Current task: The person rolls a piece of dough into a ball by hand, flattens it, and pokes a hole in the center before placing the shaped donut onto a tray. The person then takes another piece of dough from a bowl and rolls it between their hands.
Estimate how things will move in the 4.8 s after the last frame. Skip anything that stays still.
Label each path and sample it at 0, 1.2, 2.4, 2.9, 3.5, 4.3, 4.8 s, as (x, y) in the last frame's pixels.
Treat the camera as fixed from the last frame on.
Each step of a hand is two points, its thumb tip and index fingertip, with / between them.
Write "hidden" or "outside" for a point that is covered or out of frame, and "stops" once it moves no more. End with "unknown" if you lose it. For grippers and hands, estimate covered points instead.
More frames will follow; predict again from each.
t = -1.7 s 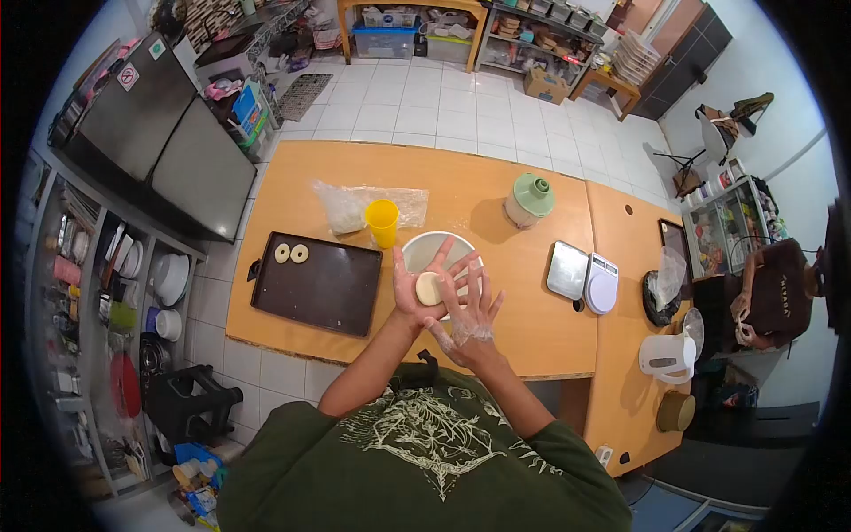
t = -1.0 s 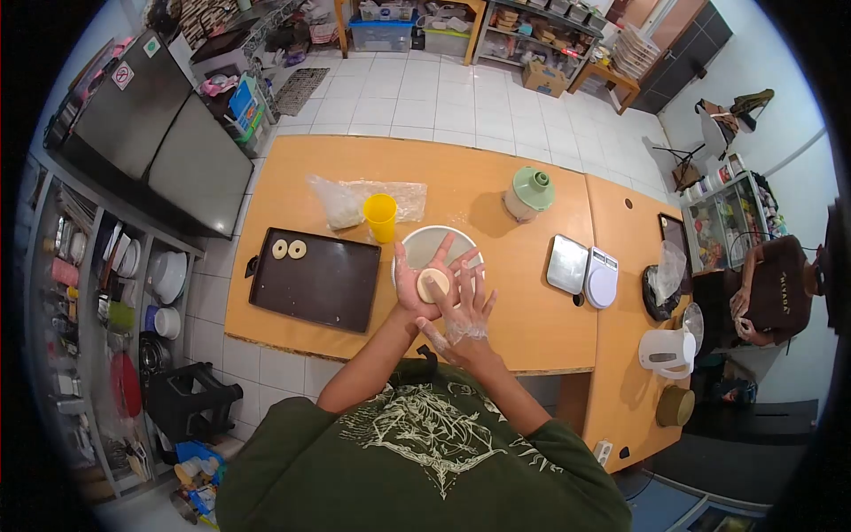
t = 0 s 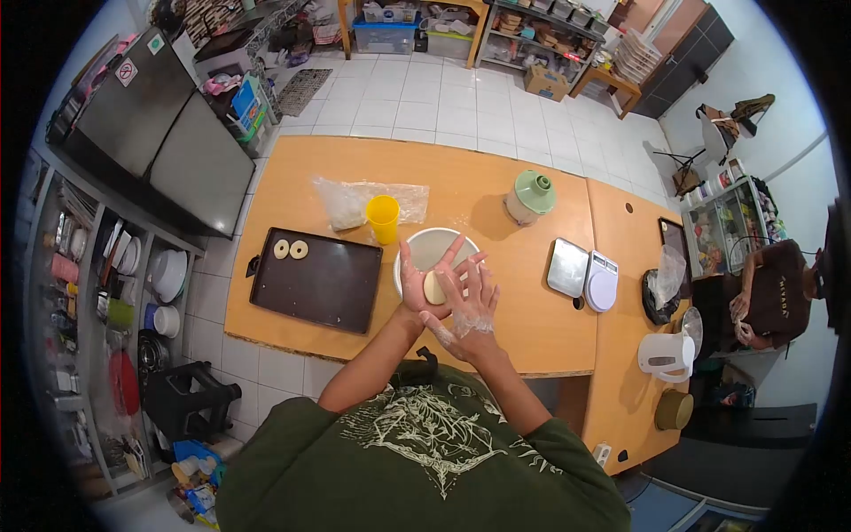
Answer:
left hand: (398, 239)/(464, 233) (396, 238)/(465, 232) (396, 240)/(456, 239) (400, 239)/(459, 238) (397, 242)/(455, 243) (391, 243)/(448, 243) (390, 239)/(448, 236)
right hand: (424, 315)/(442, 270) (427, 322)/(441, 286) (426, 331)/(435, 288) (432, 325)/(442, 286) (429, 323)/(439, 287) (425, 323)/(435, 286) (424, 320)/(433, 284)

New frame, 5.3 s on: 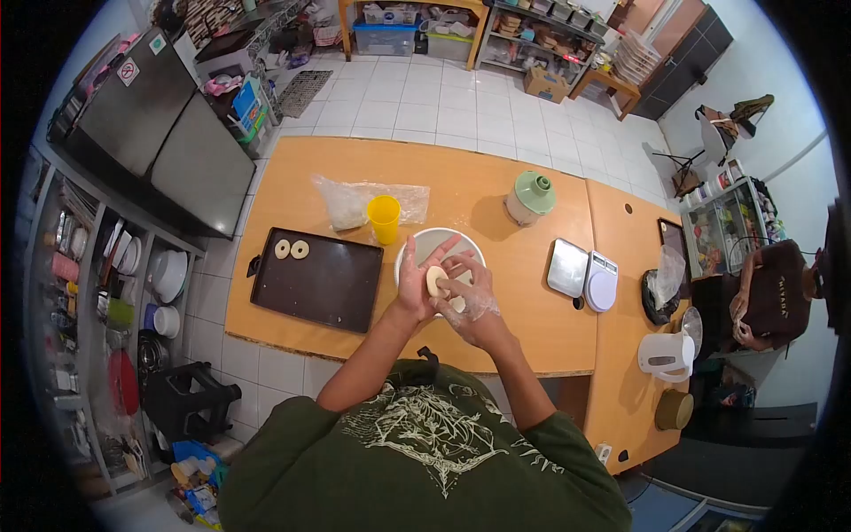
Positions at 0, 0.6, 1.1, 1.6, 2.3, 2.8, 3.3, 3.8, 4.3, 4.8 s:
small piece of pale dough: (436, 281) (445, 262) (445, 262) (444, 261) (444, 261) (440, 261) (443, 265) stops
left hand: (406, 234)/(457, 232) (435, 266)/(440, 263) (439, 263)/(440, 260) (438, 261)/(441, 261) (440, 259)/(446, 258) (441, 260)/(439, 259) (442, 263)/(443, 262) (434, 259)/(437, 257) (431, 257)/(437, 253) (441, 262)/(441, 258)
right hand: (439, 302)/(441, 281) (450, 261)/(442, 258) (456, 259)/(445, 254) (454, 256)/(445, 256) (451, 259)/(448, 258) (450, 260)/(450, 256) (450, 263)/(447, 258) (452, 260)/(449, 256) (456, 259)/(450, 255) (450, 263)/(448, 259)

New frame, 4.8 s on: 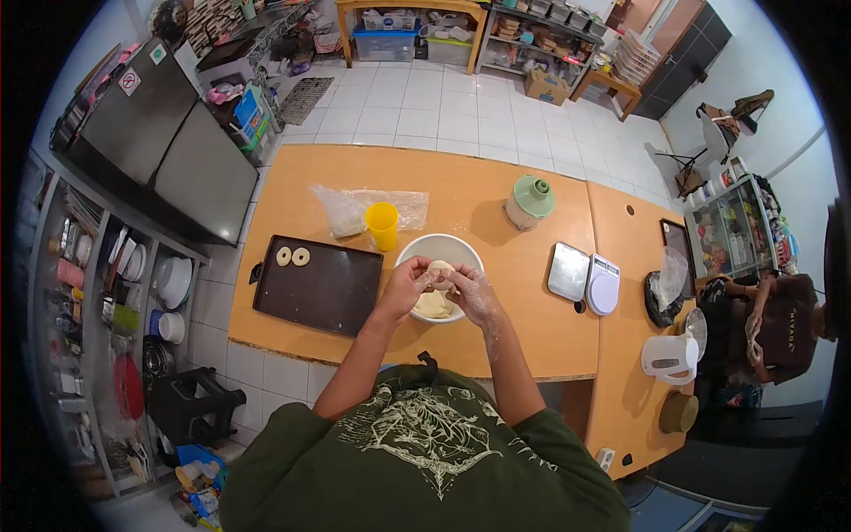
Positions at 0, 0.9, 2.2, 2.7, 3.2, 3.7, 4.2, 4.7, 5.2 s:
right hand: (446, 269)/(445, 265) (449, 270)/(443, 265) (455, 268)/(451, 269) (461, 265)/(455, 268) (460, 266)/(456, 266) (467, 266)/(457, 264) (467, 266)/(454, 265) (471, 262)/(460, 261) (470, 261)/(463, 259)

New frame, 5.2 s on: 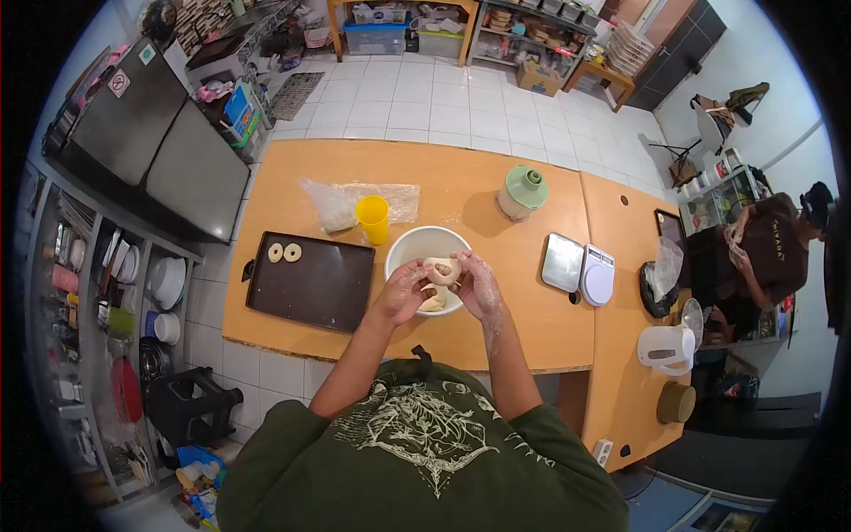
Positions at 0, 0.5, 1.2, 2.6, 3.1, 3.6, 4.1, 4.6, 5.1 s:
right hand: (462, 253)/(455, 251) (454, 262)/(449, 266) (453, 262)/(448, 266) (449, 271)/(446, 264) (456, 263)/(450, 254) (443, 267)/(439, 262) stops

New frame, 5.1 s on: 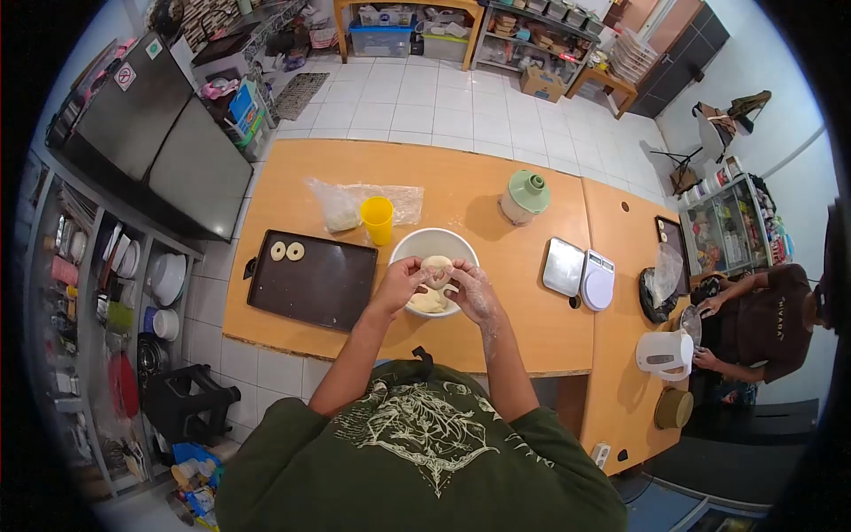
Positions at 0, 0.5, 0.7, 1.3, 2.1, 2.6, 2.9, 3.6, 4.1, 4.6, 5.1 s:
small piece of pale dough: (436, 270) (435, 269) (436, 271) (435, 278) (436, 278) (435, 269) (424, 267) (358, 248) (322, 242) (306, 247) (308, 252)
left hand: (432, 265)/(433, 266) (431, 261)/(432, 262) (431, 261)/(434, 262) (431, 264)/(434, 267) (428, 263)/(434, 264) (426, 256)/(428, 256) (413, 255)/(412, 255) (340, 234)/(344, 239) (308, 230)/(310, 233) (294, 238)/(296, 237) (301, 250)/(300, 244)
right hand: (452, 265)/(449, 264) (447, 265)/(444, 263) (449, 263)/(448, 263) (445, 265)/(442, 266) (449, 266)/(446, 265) (443, 257)/(441, 258) (435, 251)/(431, 254) (365, 234)/(366, 235) (329, 226)/(331, 227) (312, 233)/(313, 235) (313, 241)/(313, 239)

